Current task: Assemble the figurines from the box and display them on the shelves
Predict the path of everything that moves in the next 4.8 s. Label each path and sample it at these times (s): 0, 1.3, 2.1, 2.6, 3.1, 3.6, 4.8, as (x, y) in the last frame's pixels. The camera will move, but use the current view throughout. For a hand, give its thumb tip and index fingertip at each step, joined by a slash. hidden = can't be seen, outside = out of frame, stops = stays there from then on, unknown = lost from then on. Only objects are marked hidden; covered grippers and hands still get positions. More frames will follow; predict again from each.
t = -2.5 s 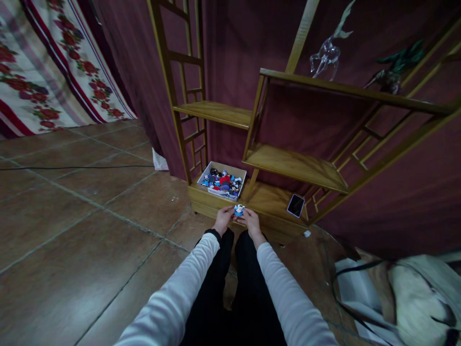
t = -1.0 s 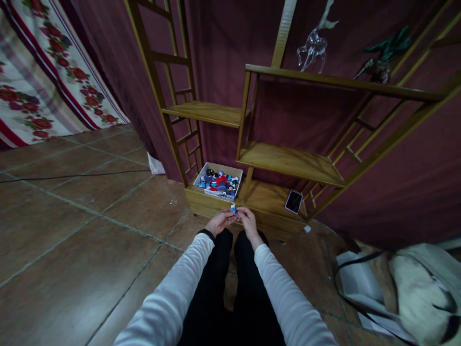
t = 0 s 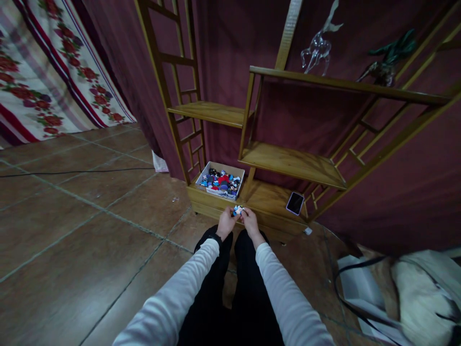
left hand: (240, 216)/(235, 212) (237, 217)/(239, 209) (235, 215)/(242, 206) (236, 216)/(244, 207) (239, 215)/(237, 208) stops

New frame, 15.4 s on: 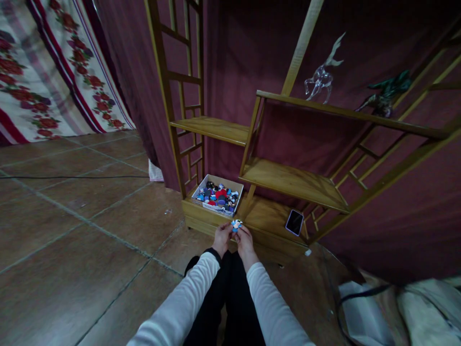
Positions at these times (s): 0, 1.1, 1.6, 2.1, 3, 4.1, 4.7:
left hand: (234, 225)/(231, 224) (235, 228)/(236, 226) (237, 236)/(242, 223) (239, 236)/(247, 224) (238, 227)/(234, 227) (238, 232)/(234, 228) (238, 231)/(237, 226)
right hand: (237, 228)/(238, 226) (234, 228)/(235, 226) (243, 229)/(243, 227) (247, 227)/(246, 227) (243, 227)/(243, 226) stops

